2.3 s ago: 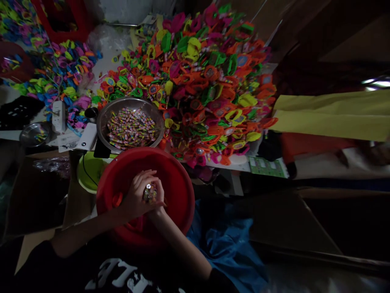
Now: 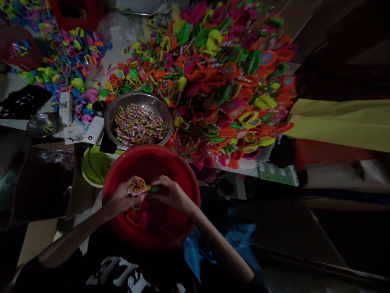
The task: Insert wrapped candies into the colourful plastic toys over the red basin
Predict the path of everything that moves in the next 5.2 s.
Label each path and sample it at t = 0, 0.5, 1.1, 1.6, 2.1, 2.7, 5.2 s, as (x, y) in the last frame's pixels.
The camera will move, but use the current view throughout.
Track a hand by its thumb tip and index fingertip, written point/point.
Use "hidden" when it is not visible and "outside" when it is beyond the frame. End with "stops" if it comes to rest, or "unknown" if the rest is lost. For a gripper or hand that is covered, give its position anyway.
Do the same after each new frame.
bunch of wrapped candies: (138, 187) (137, 188) (138, 191) (141, 196) (144, 196) (143, 194) (131, 177)
green plastic toy: (155, 189) (156, 183) (154, 180) (155, 181) (152, 182) hidden hidden
left hand: (146, 194)/(144, 186) (146, 192)/(141, 186) (133, 194)/(138, 186) (134, 196)/(143, 188) (135, 196)/(143, 188) (136, 197)/(143, 185) (137, 181)/(137, 178)
right hand: (149, 197)/(150, 189) (155, 187)/(148, 179) (152, 188)/(148, 179) (154, 184)/(151, 175) (155, 186)/(148, 180) (153, 185)/(147, 180) unknown

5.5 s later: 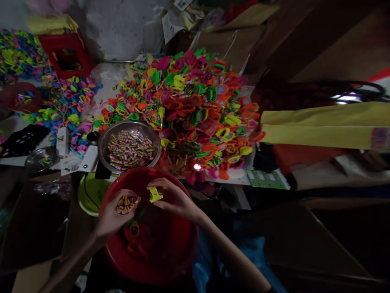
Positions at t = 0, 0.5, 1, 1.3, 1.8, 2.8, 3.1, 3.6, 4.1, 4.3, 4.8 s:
bunch of wrapped candies: (127, 203) (128, 204) (131, 205) (132, 205) (123, 202) (132, 219) (132, 221) (131, 216) (127, 208) (126, 205) (119, 199)
yellow plastic toy: (155, 194) (149, 195) (152, 197) (159, 215) (158, 212) (154, 206) (154, 204) (153, 200) (144, 201) (143, 204) (153, 210)
left hand: (133, 206)/(134, 198) (132, 207)/(135, 198) (136, 208)/(138, 199) (137, 207)/(138, 198) (132, 205)/(129, 198) (140, 224)/(139, 214) (138, 225)/(139, 215) (135, 220)/(137, 210) (138, 213)/(133, 209) (138, 211)/(132, 206) (131, 204)/(129, 200)
right hand: (155, 205)/(150, 187) (154, 203)/(144, 191) (151, 205)/(154, 188) (160, 186)/(152, 188) (165, 225)/(163, 224) (162, 208)/(159, 192) (160, 205)/(154, 193) (151, 207)/(161, 205) (146, 212)/(139, 201) (145, 209)/(141, 202) (156, 216)/(153, 213)

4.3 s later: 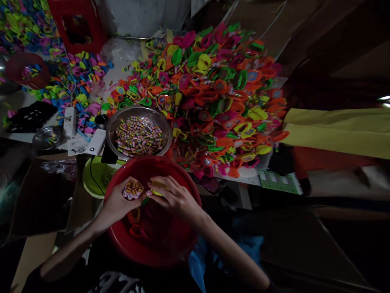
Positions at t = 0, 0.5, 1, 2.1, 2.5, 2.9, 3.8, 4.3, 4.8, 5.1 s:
bunch of wrapped candies: (132, 190) (126, 184) (126, 188) (133, 194) (134, 190) (136, 190) (121, 180) (123, 183) (130, 190) (133, 188)
yellow plastic toy: (158, 190) (167, 196) (227, 26) (217, 35) stops
green plastic toy: (145, 201) (145, 201) (145, 201) (157, 190) (157, 192) (157, 197) hidden hidden hidden hidden
green plastic toy: (132, 208) (132, 208) (132, 208) (132, 208) (132, 208) (132, 208) (132, 208) (138, 202) (145, 196) (150, 193)
left hand: (145, 196)/(139, 192) (137, 189)/(135, 186) (134, 194)/(134, 185) (144, 197)/(144, 190) (144, 199)/(144, 199) (146, 201)/(147, 195) (131, 186)/(131, 183) (133, 187)/(134, 185) (139, 194)/(139, 191) (142, 194)/(143, 189)
right hand: (153, 196)/(149, 188) (162, 203)/(159, 201) (179, 172)/(177, 153) (151, 196)/(145, 186) (151, 198)/(144, 188) (155, 201)/(147, 193) (204, 171)/(198, 170) (137, 208)/(133, 205) (146, 200)/(145, 197) (149, 196)/(150, 191)

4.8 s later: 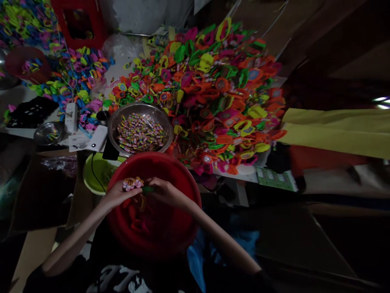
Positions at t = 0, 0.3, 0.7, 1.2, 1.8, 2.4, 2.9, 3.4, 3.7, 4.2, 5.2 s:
bunch of wrapped candies: (132, 185) (136, 183) (139, 186) (139, 187) (139, 192) (136, 191) (119, 185) (117, 185) (122, 184) (123, 190) (137, 196)
green plastic toy: (147, 190) (153, 187) (162, 189) (164, 191) (160, 196) (156, 194) (244, 36) hidden hidden hidden hidden
orange plastic toy: hidden hidden hidden hidden hidden hidden hidden hidden hidden (149, 180) (155, 174)
left hand: (141, 189)/(141, 186) (145, 188)/(145, 184) (149, 192)/(147, 183) (151, 192)/(149, 187) (147, 198)/(145, 196) (142, 197)/(143, 194) (128, 187)/(127, 185) (127, 188)/(125, 183) (130, 188)/(129, 183) (132, 192)/(131, 187) (133, 193)/(142, 180)
right hand: (148, 194)/(147, 191) (152, 190)/(152, 186) (154, 192)/(156, 192) (153, 195)/(159, 192) (151, 203)/(153, 195) (148, 203)/(149, 199) (222, 128)/(248, 93) (131, 205)/(128, 202) (129, 204)/(125, 200) (151, 185)/(146, 177) (153, 187)/(145, 175)

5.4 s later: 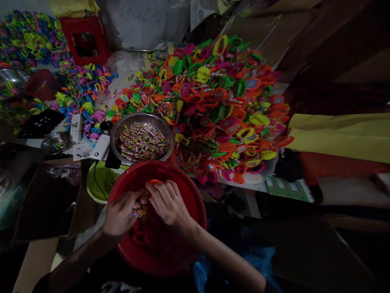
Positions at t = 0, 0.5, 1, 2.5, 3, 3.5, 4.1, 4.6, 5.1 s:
bunch of wrapped candies: (140, 209) (139, 206) (138, 203) (142, 206) (142, 209) (120, 195) (122, 196) (127, 196) (130, 197)
orange plastic toy: (154, 183) (157, 182) (157, 183) (159, 183) (160, 185) (182, 130) (219, 85) (231, 35) hidden
yellow plastic toy: (144, 215) (144, 215) (144, 215) (144, 215) (144, 215) (144, 215) (144, 215) (144, 215) (146, 228)
left hand: (135, 204)/(147, 190) (135, 202)/(145, 189) (133, 201)/(143, 191) (132, 202)/(146, 190) (135, 203)/(148, 192) (132, 195)/(130, 198) (134, 194)/(132, 193) (136, 197)/(134, 195) (139, 199)/(140, 193)
right hand: (152, 196)/(145, 185) (152, 192)/(147, 184) (149, 190)/(148, 183) (153, 192)/(149, 186) (153, 194)/(151, 198) (207, 128)/(199, 126) (244, 76)/(233, 72) unknown

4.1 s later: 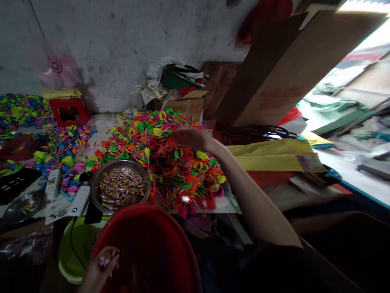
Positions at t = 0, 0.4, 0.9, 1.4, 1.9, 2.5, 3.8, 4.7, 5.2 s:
bunch of wrapped candies: (107, 259) (112, 256) (116, 258) (114, 260) (116, 269) (119, 274) (129, 274) (113, 263) (105, 258)
orange plastic toy: (169, 144) (166, 120) hidden hidden hidden hidden hidden hidden hidden
yellow plastic toy: (134, 275) (134, 275) outside outside (140, 252) (139, 254) (142, 238) (176, 168) hidden
orange plastic toy: hidden hidden outside outside outside outside outside outside (128, 275)
left hand: (120, 252)/(118, 252) (122, 255)/(121, 253) (126, 257)/(127, 249) (124, 261)/(120, 251) (128, 269)/(128, 263) (131, 270)/(132, 263) (127, 276)/(134, 253) (124, 264)/(122, 265) (112, 256)/(116, 250)

